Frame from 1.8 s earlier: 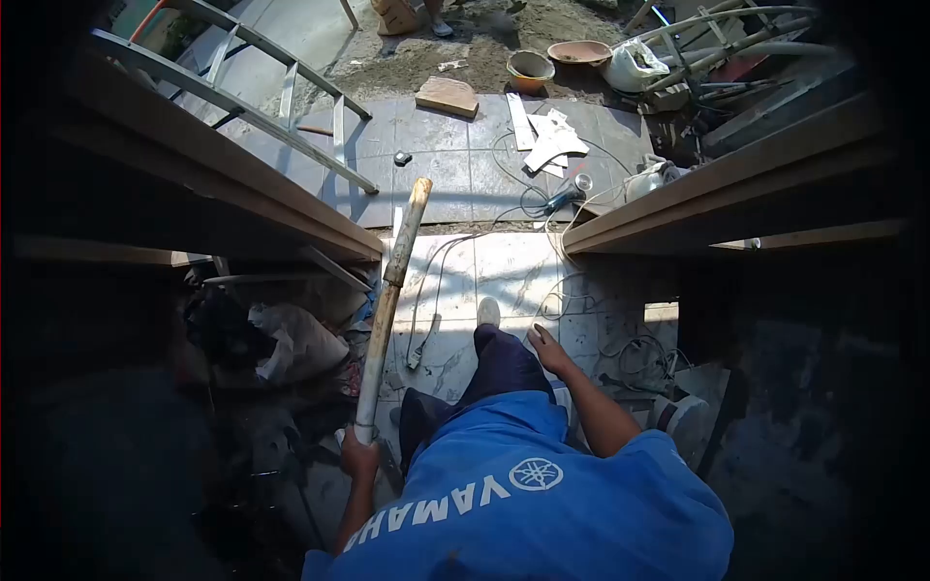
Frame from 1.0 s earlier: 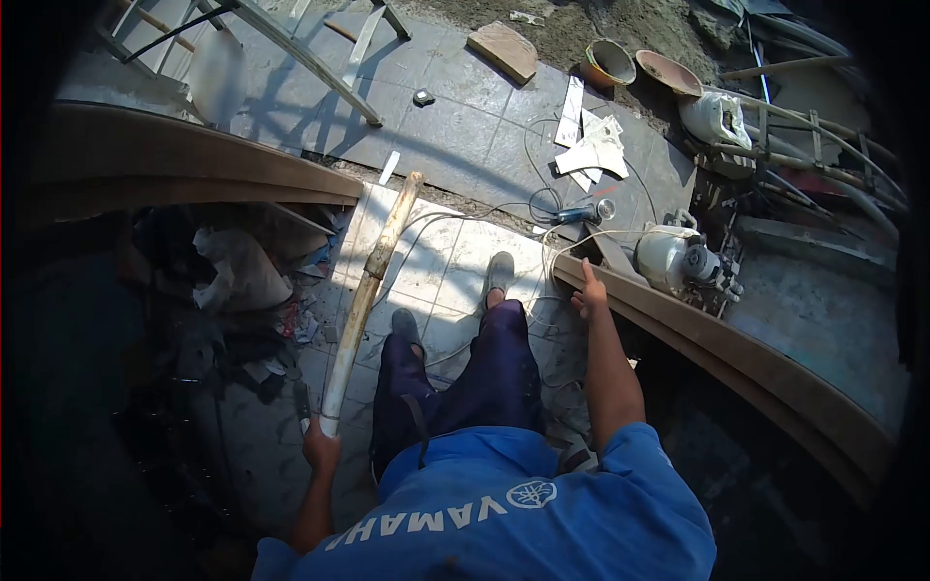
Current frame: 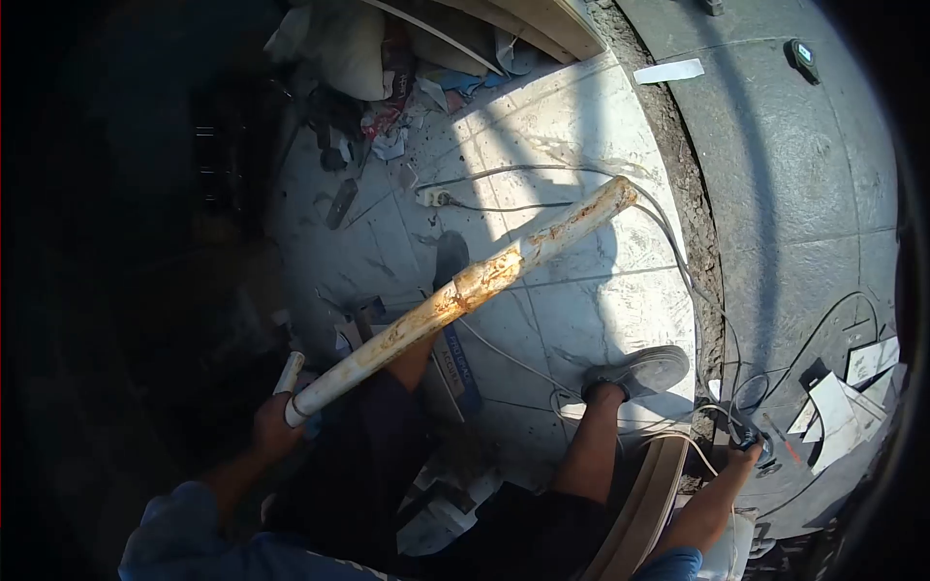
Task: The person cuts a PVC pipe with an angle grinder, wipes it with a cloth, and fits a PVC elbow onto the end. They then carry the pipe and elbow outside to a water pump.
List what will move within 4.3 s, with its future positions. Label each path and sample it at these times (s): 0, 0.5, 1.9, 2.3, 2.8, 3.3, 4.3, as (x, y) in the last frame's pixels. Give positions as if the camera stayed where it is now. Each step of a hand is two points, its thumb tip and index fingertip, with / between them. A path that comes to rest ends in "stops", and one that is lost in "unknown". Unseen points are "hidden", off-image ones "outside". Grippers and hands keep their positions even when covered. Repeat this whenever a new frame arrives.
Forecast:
stained PVC pipe with gray elbow: (421, 322) (198, 364) (159, 187) (170, 194) (247, 202) (304, 188) (311, 202)
blue angle grinder: (750, 440) (722, 451) (159, 280) (183, 327) (241, 325) (311, 276) (327, 251)
left hand: (306, 420)/(294, 397) (228, 407)/(214, 389) (184, 197)/(181, 189) (193, 181)/(189, 171) (247, 178)/(244, 172) (291, 164)/(288, 161) (317, 187)/(317, 177)
right hand: (763, 430)/(755, 422) (673, 501)/(716, 487) (158, 290)/(163, 293) (176, 322)/(181, 328) (229, 320)/(237, 329) (298, 275)/(307, 282) (315, 253)/(324, 258)

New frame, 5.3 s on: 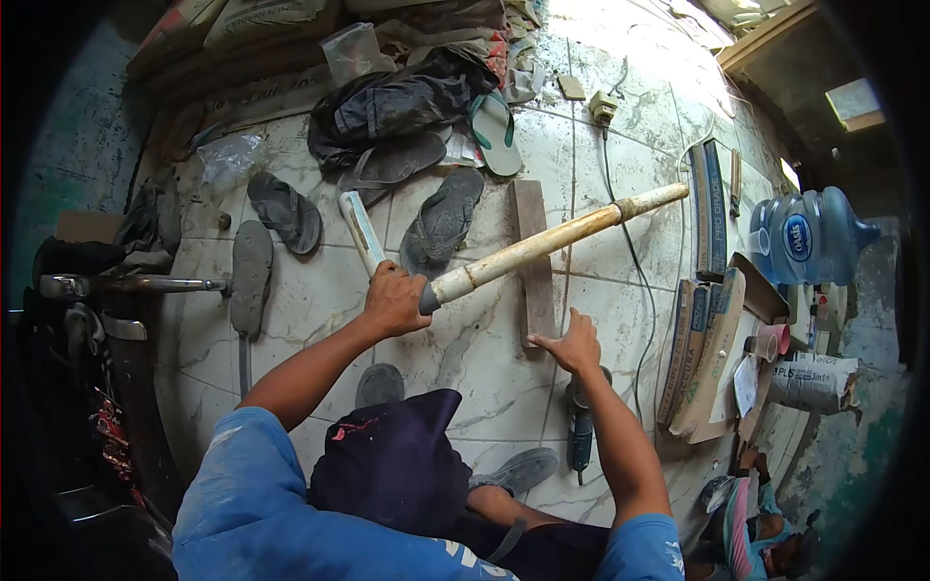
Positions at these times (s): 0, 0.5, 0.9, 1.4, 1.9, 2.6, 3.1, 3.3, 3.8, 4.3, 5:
stained PVC pipe with gray elbow: (498, 263) (446, 223) (490, 246) (499, 252) (510, 251) (488, 256) (488, 256) (488, 256) (488, 256) (488, 256) (494, 270)
blue angle grinder: (581, 421) (581, 421) (581, 421) (581, 421) (583, 401) (665, 335) (688, 400) (652, 391) (574, 364) (591, 386) (572, 408)
brown wooden block: (533, 266) (397, 244) (426, 257) (428, 267) stops
left hand: (424, 317)/(417, 292) (369, 313)/(353, 285) (400, 283)/(397, 259) (405, 285)/(412, 254) (376, 318)/(376, 311) (633, 426)/(632, 376) (626, 498)/(647, 432) (585, 494)/(624, 432) (544, 447)/(562, 404) (483, 399)/(468, 384) (410, 233)/(392, 215)
right hand: (537, 343)/(576, 315) (408, 314)/(439, 291) (432, 329)/(469, 298) (589, 463)/(612, 444) (569, 430)/(585, 409) (656, 377)/(662, 344) (705, 430)/(685, 394) (671, 426)/(668, 388) (588, 379)/(602, 357) (580, 384)/(616, 363) (556, 417)/(597, 375)

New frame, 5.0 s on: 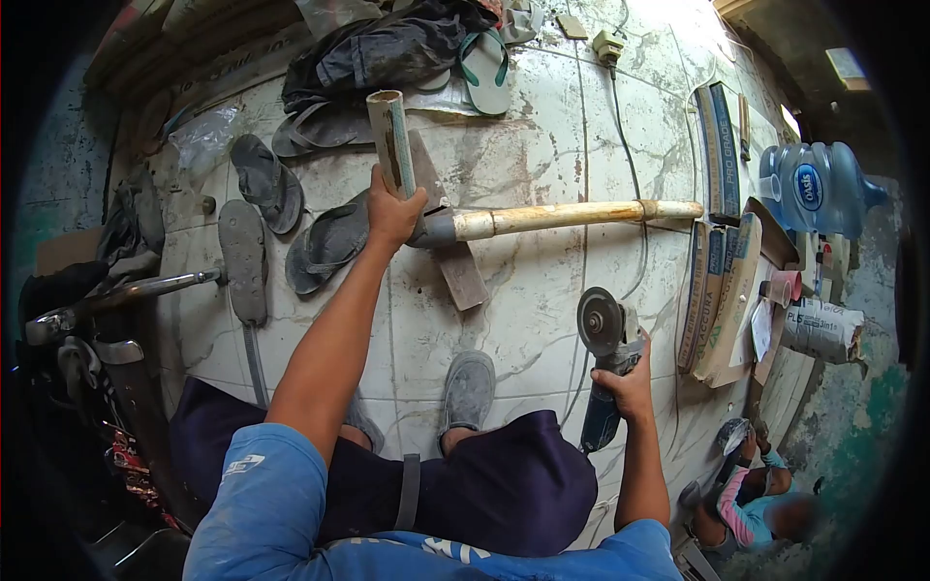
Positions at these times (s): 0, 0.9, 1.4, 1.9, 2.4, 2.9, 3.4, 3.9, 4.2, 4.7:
stained PVC pipe with gray elbow: (511, 219) (499, 247) (496, 248) stops
blue angle grinder: (610, 363) (554, 313) (552, 312) (551, 311) (549, 306) (549, 307) (549, 308) (549, 307) (548, 304) (547, 299)
left hand: (421, 187)/(397, 169) (421, 214)/(399, 198) (421, 213)/(400, 201) (423, 215)/(401, 205) (422, 216)/(401, 204) (420, 210)/(398, 196) stops
right hand: (595, 374)/(631, 326) (537, 323)/(566, 272) (535, 319)/(564, 267) stops

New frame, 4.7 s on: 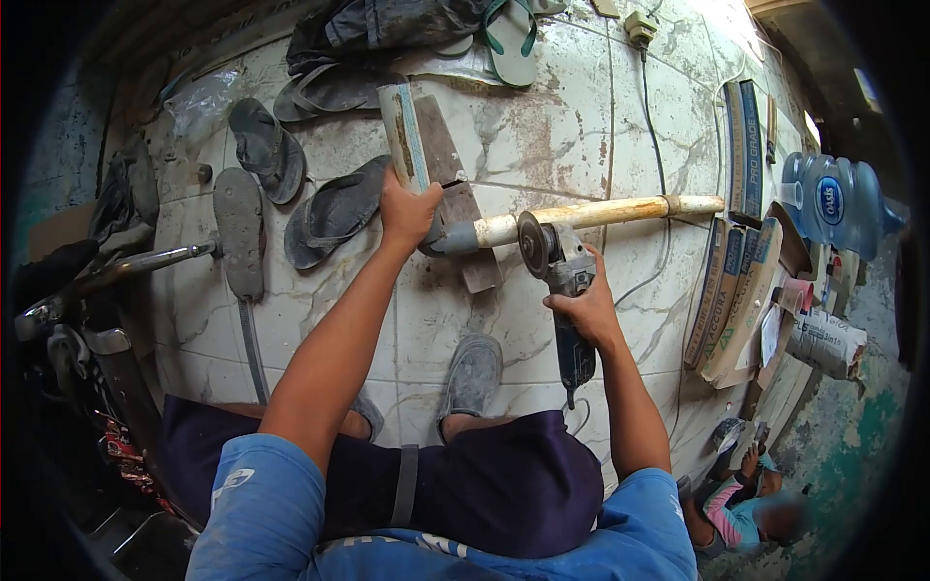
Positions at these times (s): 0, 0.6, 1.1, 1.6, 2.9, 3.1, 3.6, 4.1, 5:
stained PVC pipe with gray elbow: (506, 229) (505, 233) (506, 237) (505, 238) (506, 227) (507, 226) (508, 231) (509, 239) (508, 250)
left hand: (434, 183)/(411, 165) (439, 192)/(414, 181) (443, 207)/(415, 198) (445, 211)/(415, 200) (433, 181)/(409, 166) (433, 181)/(409, 167) (439, 190)/(414, 174) (447, 218)/(417, 208) (466, 268)/(444, 248)

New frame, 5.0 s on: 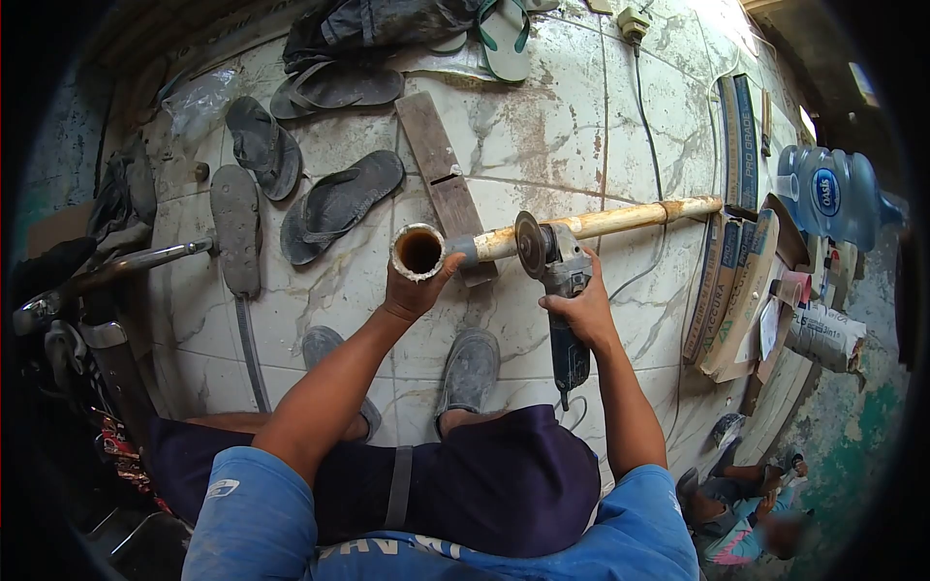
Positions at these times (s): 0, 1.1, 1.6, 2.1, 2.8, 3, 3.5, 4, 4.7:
stained PVC pipe with gray elbow: (503, 243) (502, 248) (512, 250) (477, 186) (491, 202) stops
blue angle grinder: (564, 290) (561, 286) (612, 271) (638, 297) (573, 282) (564, 277) stops
left hand: (461, 260)/(439, 240) (468, 305)/(436, 277) (426, 289)/(422, 264) (423, 250)/(392, 213) (438, 262)/(410, 227) (446, 263)/(417, 227) stops
right hand: (545, 302)/(578, 249) (543, 292)/(577, 241) (594, 279)/(631, 232) (627, 302)/(661, 265) (554, 291)/(590, 236) (546, 287)/(581, 232) (545, 283)/(575, 231) stops

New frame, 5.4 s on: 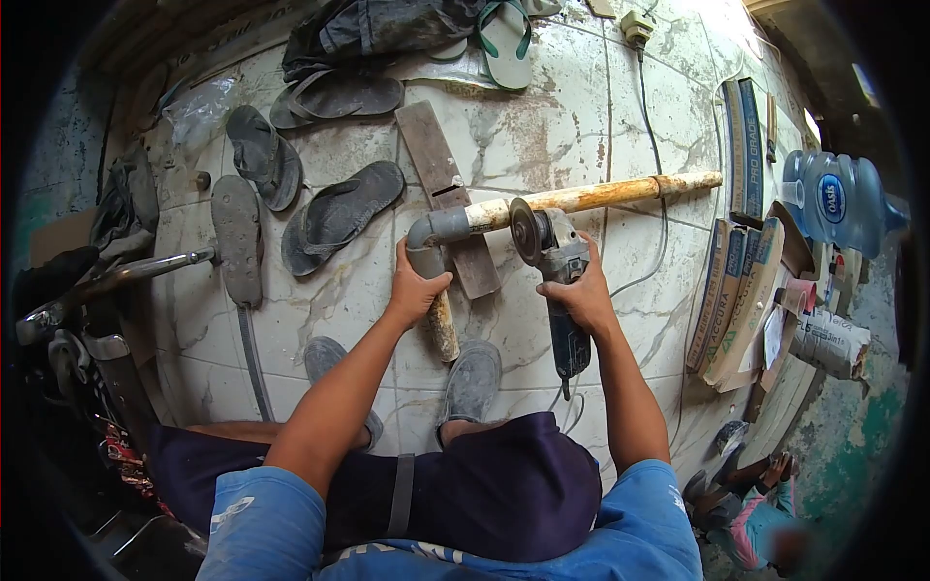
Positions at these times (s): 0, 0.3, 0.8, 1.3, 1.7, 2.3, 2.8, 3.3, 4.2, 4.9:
stained PVC pipe with gray elbow: (496, 214) (495, 214) (494, 215) (495, 215) (493, 215) (502, 219) (515, 215) (530, 217) (473, 221) (364, 228)
blue angle grinder: (561, 279) (561, 273) (561, 278) (561, 284) (563, 276) (573, 274) (590, 275) (611, 273) (613, 282) (623, 335)
left hand: (449, 275)/(415, 237) (449, 275)/(416, 239) (450, 275)/(414, 237) (450, 259)/(421, 227) (450, 254)/(433, 229) (453, 260)/(433, 232) (459, 259)/(436, 224) (464, 256)/(444, 218) (458, 250)/(431, 215) (362, 188)/(342, 156)
right hand: (543, 288)/(574, 235) (542, 284)/(574, 229) (543, 288)/(573, 236) (542, 294)/(573, 241) (544, 285)/(575, 232) (553, 285)/(586, 229) (571, 288)/(606, 227) (592, 289)/(628, 223) (595, 302)/(627, 233) (613, 340)/(636, 307)

